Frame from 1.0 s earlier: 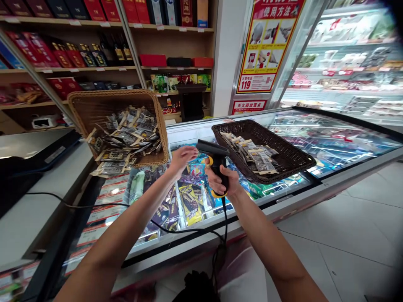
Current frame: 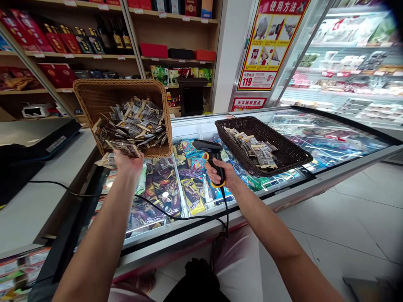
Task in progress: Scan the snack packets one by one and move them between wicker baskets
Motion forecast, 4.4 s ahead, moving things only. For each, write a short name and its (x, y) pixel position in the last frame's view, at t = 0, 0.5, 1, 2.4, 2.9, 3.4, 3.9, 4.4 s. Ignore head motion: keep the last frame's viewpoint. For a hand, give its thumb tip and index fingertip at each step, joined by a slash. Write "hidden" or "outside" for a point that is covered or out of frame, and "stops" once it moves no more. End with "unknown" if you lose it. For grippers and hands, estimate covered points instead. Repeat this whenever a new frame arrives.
black and yellow barcode scanner: (212, 154) (209, 156) (200, 162) (225, 152) (203, 149) (197, 153) (202, 152) (202, 156)
tan-edged snack packet: (126, 149) (159, 153) (160, 153) hidden (264, 148) stops
tan-edged snack packet: hidden (118, 157) (118, 157) (118, 157) (118, 157) (115, 159) (128, 151) (151, 150)
left hand: (113, 138)/(129, 147) (149, 145)/(156, 146) (149, 149)/(155, 147) unknown
right hand: (212, 159)/(207, 161) (206, 162)/(206, 165) (195, 175)/(197, 171) (235, 156)/(212, 157) (198, 149)/(203, 161) (192, 153)/(192, 158) (194, 156)/(199, 163) (195, 159)/(198, 166)

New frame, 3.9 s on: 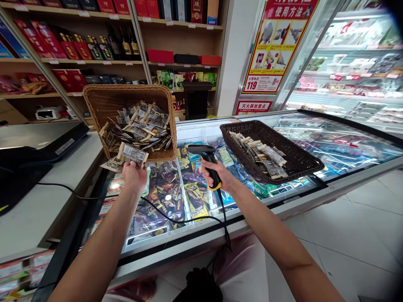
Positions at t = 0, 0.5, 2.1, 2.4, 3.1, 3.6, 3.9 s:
black and yellow barcode scanner: (207, 158) (208, 162) (235, 154) (232, 153) (222, 157) (216, 159) (205, 165)
tan-edged snack packet: (133, 154) (156, 154) hidden (255, 144) stops
tan-edged snack packet: (113, 164) (113, 164) (113, 164) (113, 164) (108, 162) (154, 155) (162, 156)
left hand: (136, 161)/(132, 159) (154, 153)/(150, 158) unknown
right hand: (200, 161)/(204, 168) (201, 165)/(203, 171) (245, 162)/(223, 160) (240, 158)/(220, 161) (226, 157)/(213, 160) (212, 159)/(207, 165) (200, 172)/(200, 175)

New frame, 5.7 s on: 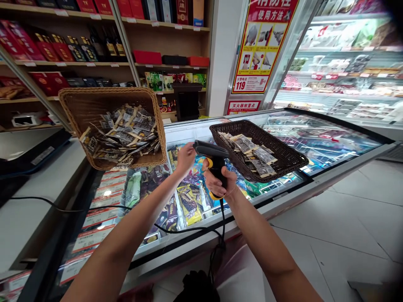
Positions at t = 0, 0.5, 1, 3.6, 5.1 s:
black and yellow barcode scanner: (215, 160) (209, 161) (204, 162) (215, 157) (189, 174)
tan-edged snack packet: hidden (113, 158) hidden (243, 144) (243, 144)
tan-edged snack packet: hidden hidden hidden (118, 139) (148, 162)
right hand: (223, 168)/(205, 167) (214, 167)/(200, 168) (203, 166)/(195, 167) (222, 160)/(208, 160) (181, 184)/(184, 182)

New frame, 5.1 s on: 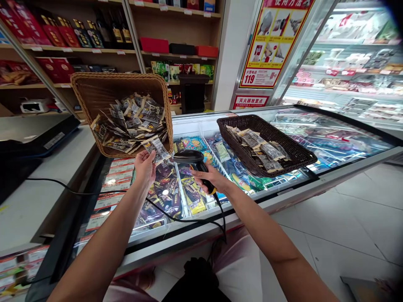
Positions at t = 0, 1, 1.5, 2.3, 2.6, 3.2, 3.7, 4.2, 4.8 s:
black and yellow barcode scanner: (196, 164) (202, 156) (231, 145) (224, 149) (221, 149) (200, 158) (197, 162) (197, 162) (225, 146)
tan-edged snack packet: (157, 150) (163, 139) (202, 138) (251, 137) stops
tan-edged snack packet: hidden hidden hidden (138, 112) (135, 116) (158, 147) (158, 149) (158, 148) (199, 132)
left hand: (158, 148)/(149, 152) (163, 142)/(153, 142) unknown
right hand: (189, 172)/(191, 171) (199, 163)/(196, 167) (239, 152)/(216, 150) (230, 152)/(216, 150) (225, 153)/(211, 153) (194, 166)/(194, 167) (190, 176)/(192, 171) (190, 175)/(192, 171) (227, 144)/(210, 150)

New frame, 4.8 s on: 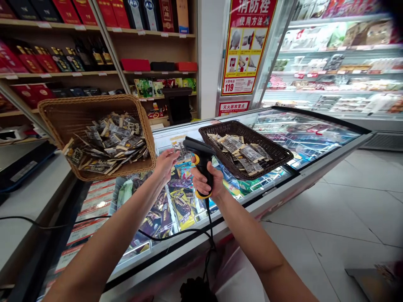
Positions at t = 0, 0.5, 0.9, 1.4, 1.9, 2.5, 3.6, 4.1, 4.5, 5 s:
black and yellow barcode scanner: (201, 158) (211, 152) (203, 157) (200, 158) (186, 168) (177, 178) (178, 174) (200, 159) (205, 156) (199, 160)
tan-edged snack packet: (179, 146) (229, 147) (229, 147) (229, 147) (229, 147) (229, 147) (229, 147) hidden hidden hidden
tan-edged snack packet: hidden hidden (121, 141) (136, 147) (139, 165) (144, 169) (158, 167) (199, 156) (229, 147) (229, 147)
left hand: (182, 152)/(175, 151) (200, 136)/(199, 135) (131, 153)/(129, 139) (142, 155)/(133, 154) (144, 167)/(135, 169) (143, 164)/(142, 169) (167, 176)/(159, 169) unknown
right hand: (203, 156)/(189, 164) (216, 154)/(202, 156) (206, 157)/(197, 159) (203, 157)/(194, 161) (182, 175)/(183, 177) (169, 191)/(174, 187) (170, 186)/(175, 183) (200, 163)/(189, 169) (210, 161)/(196, 162) (199, 161)/(192, 163)

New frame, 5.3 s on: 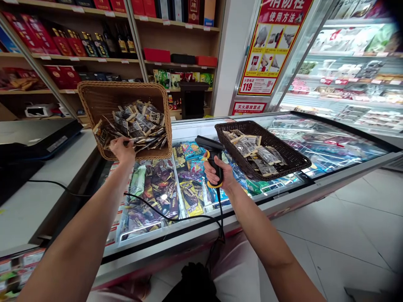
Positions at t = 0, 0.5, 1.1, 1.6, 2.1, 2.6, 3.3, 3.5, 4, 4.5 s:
black and yellow barcode scanner: (212, 154) (205, 154) (207, 146) (204, 152) (208, 156) (214, 151) (217, 150) (217, 149) (225, 145) (228, 144)
tan-edged snack packet: (120, 144) (164, 160) (187, 145) (178, 141) (188, 140) (197, 137) (196, 133) (196, 133) (209, 123) (232, 129)
left hand: (131, 142)/(131, 141) (161, 150)/(163, 153) (186, 149)/(180, 145) (172, 138)/(168, 139) (181, 135)/(177, 135) (190, 132)/(183, 134) (187, 128)/(182, 130) (186, 128)/(181, 130) (197, 123)/(193, 125) (210, 130)/(209, 130)
right hand: (212, 156)/(205, 157) (200, 156)/(201, 160) (201, 147)/(206, 153) (197, 162)/(203, 159) (201, 165)/(206, 163) (207, 159)/(212, 157) (209, 157)/(214, 157) (209, 157)/(215, 157) (219, 150)/(218, 152) (223, 148)/(220, 149)

